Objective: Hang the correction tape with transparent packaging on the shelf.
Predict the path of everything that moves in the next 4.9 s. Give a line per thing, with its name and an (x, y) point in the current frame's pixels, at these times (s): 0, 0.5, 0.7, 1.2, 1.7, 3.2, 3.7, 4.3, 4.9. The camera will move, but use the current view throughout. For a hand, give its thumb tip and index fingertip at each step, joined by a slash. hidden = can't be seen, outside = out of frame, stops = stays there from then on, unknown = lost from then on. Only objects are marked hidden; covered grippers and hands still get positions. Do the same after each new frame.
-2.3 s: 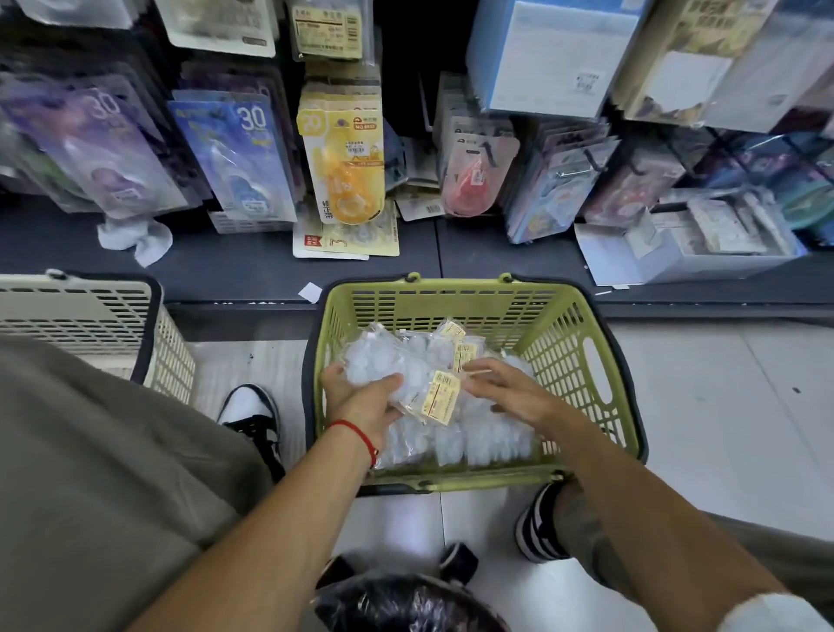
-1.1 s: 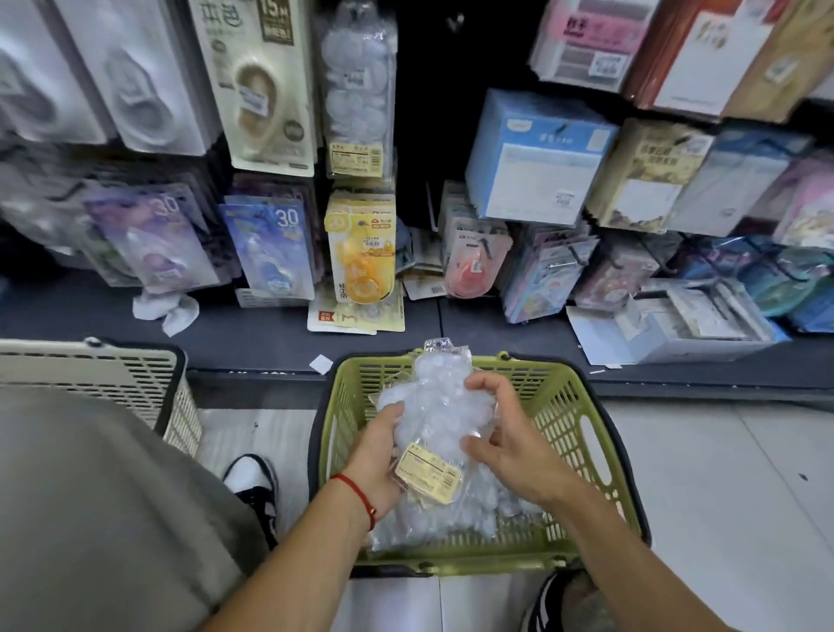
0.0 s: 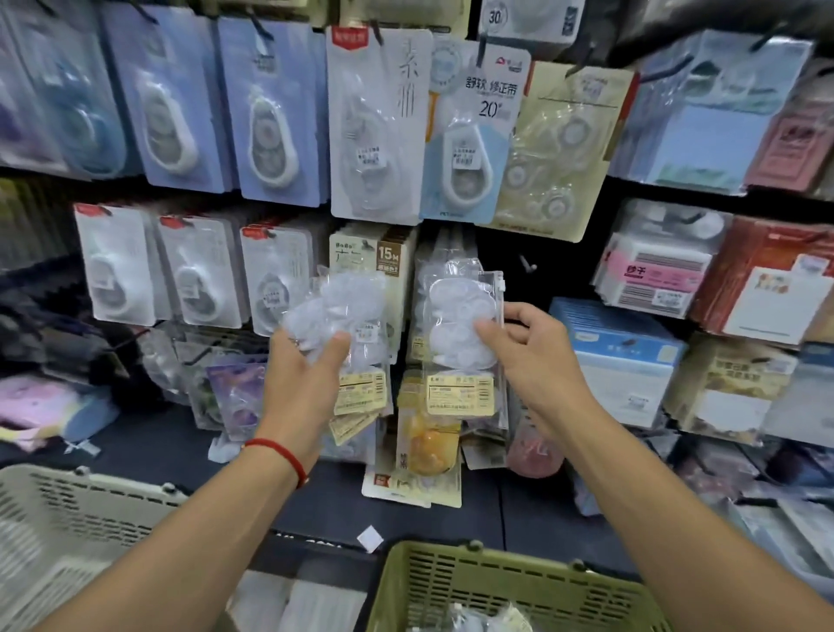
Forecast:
bunch of clear correction tape packs: (341, 349) (328, 346) (335, 348) (353, 367) (330, 363) (451, 358) (522, 335) (495, 340) (495, 340)
clear correction tape pack with yellow label: (463, 345) (439, 334) (445, 306) hidden hidden hidden hidden hidden hidden
left hand: (345, 328)/(320, 309) (342, 317)/(319, 304) (337, 321)/(320, 309) (356, 319)/(345, 309) (325, 310)/(317, 300) (444, 348)/(441, 319) (475, 382)/(472, 327) (470, 399)/(478, 349) outside
right hand: (479, 320)/(478, 314) (459, 301)/(465, 304) (438, 329)/(453, 307) (440, 327)/(450, 336) (452, 323)/(455, 331) (468, 389)/(469, 392) (541, 362)/(538, 372) (533, 391)/(548, 371) outside

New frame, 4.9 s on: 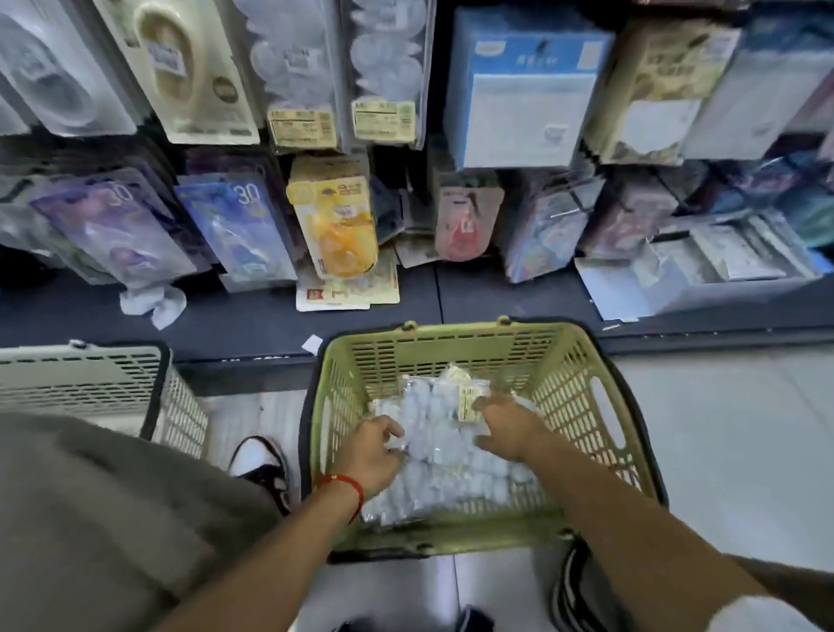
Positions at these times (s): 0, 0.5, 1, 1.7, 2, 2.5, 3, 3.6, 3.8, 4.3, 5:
bunch of clear correction tape packs: hidden (396, 422) (415, 439) (399, 443) (394, 453) (422, 443) (417, 442) (418, 440) (403, 436) (402, 407) (351, 216)
clear correction tape pack with yellow label: hidden hidden hidden hidden hidden (468, 402) (468, 402) (479, 404) (472, 404) (515, 381) (419, 221)
left hand: (393, 454)/(405, 439) (405, 448)/(373, 430) (405, 438)/(393, 427) (409, 447)/(385, 422) (400, 448)/(376, 422) (441, 437)/(389, 418) (435, 432)/(381, 411) (428, 425)/(365, 412) (413, 420)/(348, 405) (424, 396)/(360, 363) (394, 181)/(329, 142)
right hand: (478, 435)/(479, 407) (465, 435)/(454, 395) (545, 398)/(551, 391) (474, 413)/(484, 388) (469, 431)/(472, 431) (486, 413)/(491, 426) (551, 431)/(551, 407) (496, 413)/(502, 390) (489, 421)/(493, 407) (525, 350)/(534, 339) (431, 144)/(452, 133)

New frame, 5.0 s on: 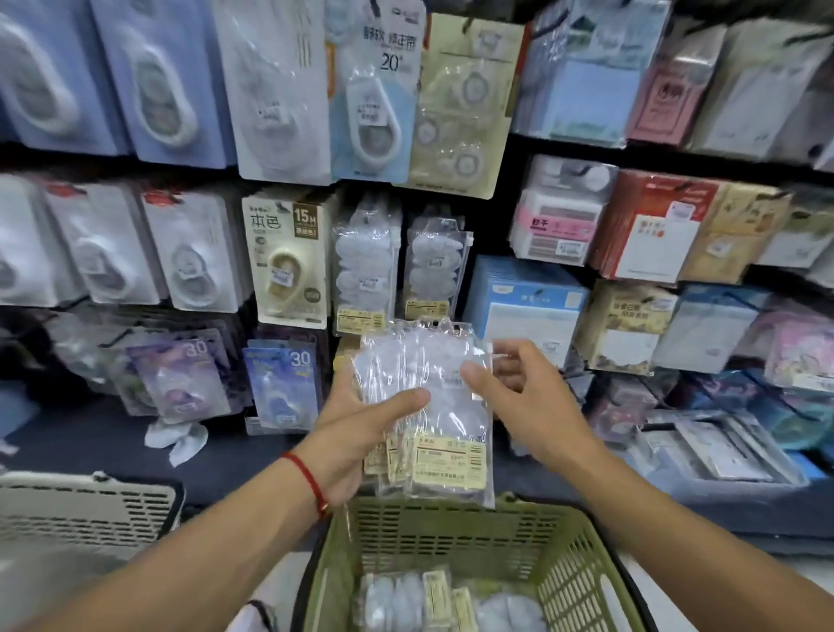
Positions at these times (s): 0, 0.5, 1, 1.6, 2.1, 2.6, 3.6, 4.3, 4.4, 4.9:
bunch of clear correction tape packs: (397, 404) (363, 303) (327, 289) (340, 293) (356, 308) (345, 312) (344, 314) (359, 327) (357, 327) (371, 322)
clear correction tape pack with yellow label: (450, 414) (467, 308) (445, 298) (434, 292) hidden hidden hidden hidden hidden hidden
left hand: (440, 393)/(384, 341) (396, 297)/(330, 243) (344, 284)/(274, 237) (359, 284)/(285, 240) (376, 302)/(324, 260) (365, 297)/(309, 258) (353, 285)/(307, 251) (360, 326)/(342, 271) (359, 325)/(343, 272) (373, 326)/(347, 274)
right hand: (464, 365)/(476, 350) (482, 296)/(478, 295) (462, 290)/(461, 283) (454, 294)/(469, 281) (444, 304)/(449, 294) (445, 317)/(466, 295) (466, 296)/(457, 300) (463, 308)/(458, 315) (466, 308)/(461, 315) (446, 325)/(472, 300)

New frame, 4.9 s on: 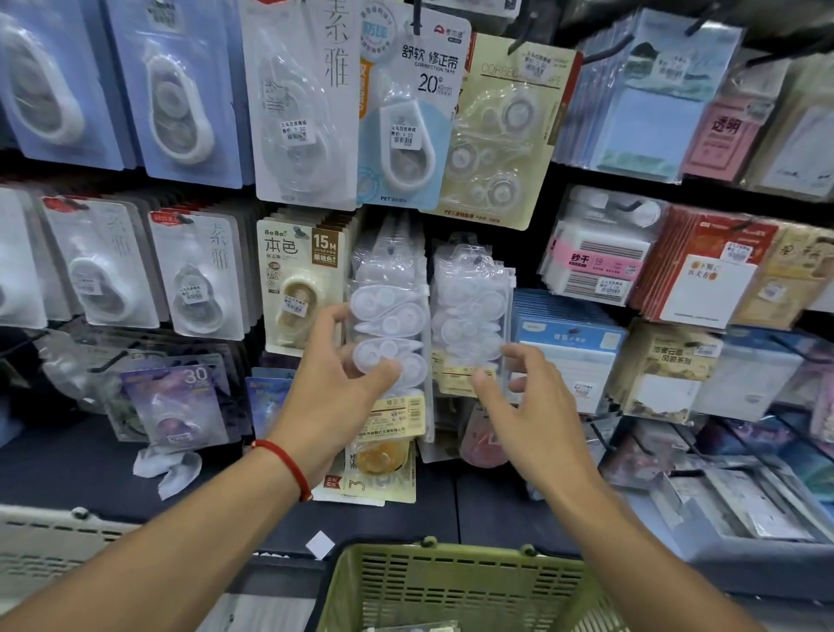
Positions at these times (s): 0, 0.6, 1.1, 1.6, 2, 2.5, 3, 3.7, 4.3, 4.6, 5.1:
bunch of clear correction tape packs: (390, 358) (467, 339) (467, 338) (452, 300) stops
left hand: (395, 368)/(371, 311) (421, 397)/(416, 322) (428, 394)/(433, 333) (391, 381)/(409, 313) (377, 389)/(408, 329) outside/(394, 624) outside outside outside/(369, 628) outside/(353, 622) outside
right hand: (476, 370)/(503, 341) (490, 341)/(487, 339) (493, 332)/(491, 327) (452, 370)/(442, 307) (445, 341)/(436, 300) outside outside outside outside outside outside

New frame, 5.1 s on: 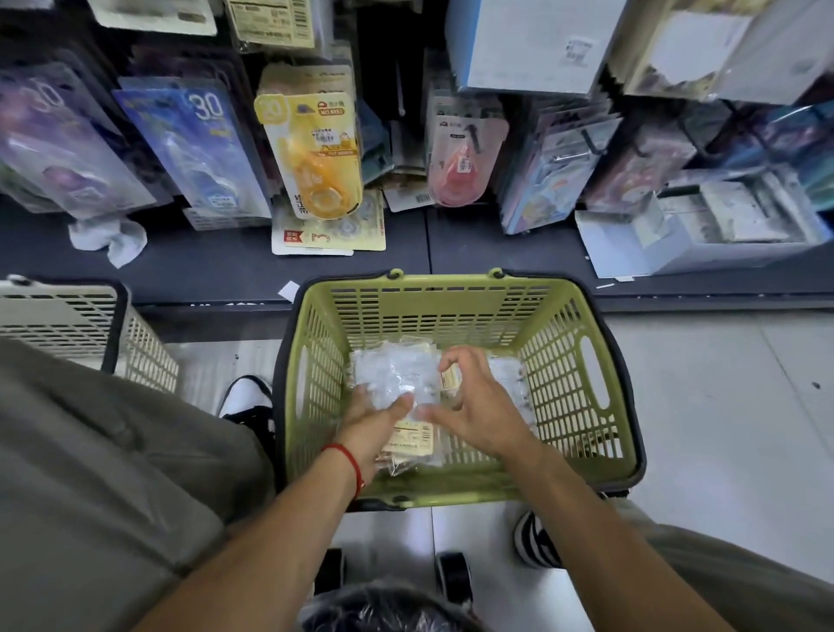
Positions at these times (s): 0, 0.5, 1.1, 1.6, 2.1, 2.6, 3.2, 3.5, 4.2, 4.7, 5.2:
bunch of clear correction tape packs: (397, 395) (388, 396) (398, 372) (392, 344) (362, 320) (400, 333) (369, 192) outside outside outside outside
clear correction tape pack with yellow label: hidden (475, 376) (487, 377) (446, 385) (427, 322) (480, 342) (404, 146) outside outside outside hidden
left hand: (414, 384)/(370, 373) (395, 384)/(353, 362) (408, 364)/(364, 349) (429, 346)/(385, 323) (381, 315)/(341, 309) (414, 322)/(388, 298) (399, 149)/(345, 128) outside outside outside outside
right hand: (417, 404)/(438, 372) (481, 422)/(509, 367) (507, 391)/(496, 367) (466, 380)/(431, 333) (476, 337)/(494, 309) (487, 293)/(484, 255) (437, 165)/(437, 164) outside outside outside outside

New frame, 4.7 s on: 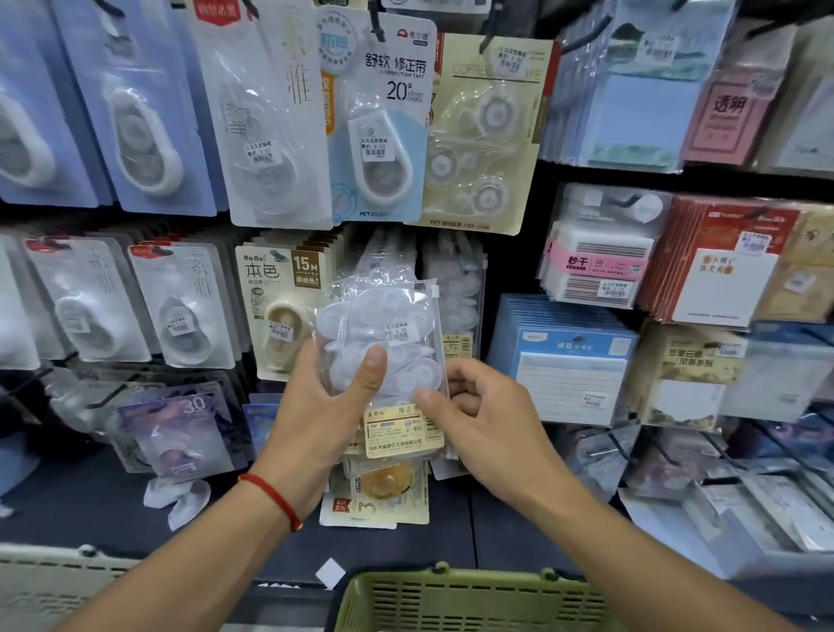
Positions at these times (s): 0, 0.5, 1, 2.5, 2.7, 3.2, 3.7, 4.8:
bunch of clear correction tape packs: (365, 365) (365, 364) (385, 386) (380, 366) (379, 366) (356, 358) (429, 370) (453, 319)
clear correction tape pack with yellow label: (401, 371) (476, 356) (456, 291) hidden hidden hidden hidden hidden
clear correction tape pack with yellow label: hidden hidden hidden (458, 365) (469, 355) (466, 356) (465, 295) hidden
left hand: (383, 352)/(360, 322) (369, 345)/(339, 318) (399, 367)/(366, 342) (389, 350)/(365, 333) (380, 364)/(359, 333) (353, 357)/(335, 328) (398, 414)/(398, 340) (372, 397)/(401, 333)
right hand: (415, 389)/(416, 385) (493, 368)/(492, 369) (422, 398)/(429, 396) (476, 361)/(475, 370) (492, 350)/(487, 360) (487, 345)/(485, 361) (442, 382)/(446, 377) (440, 391)/(432, 329)

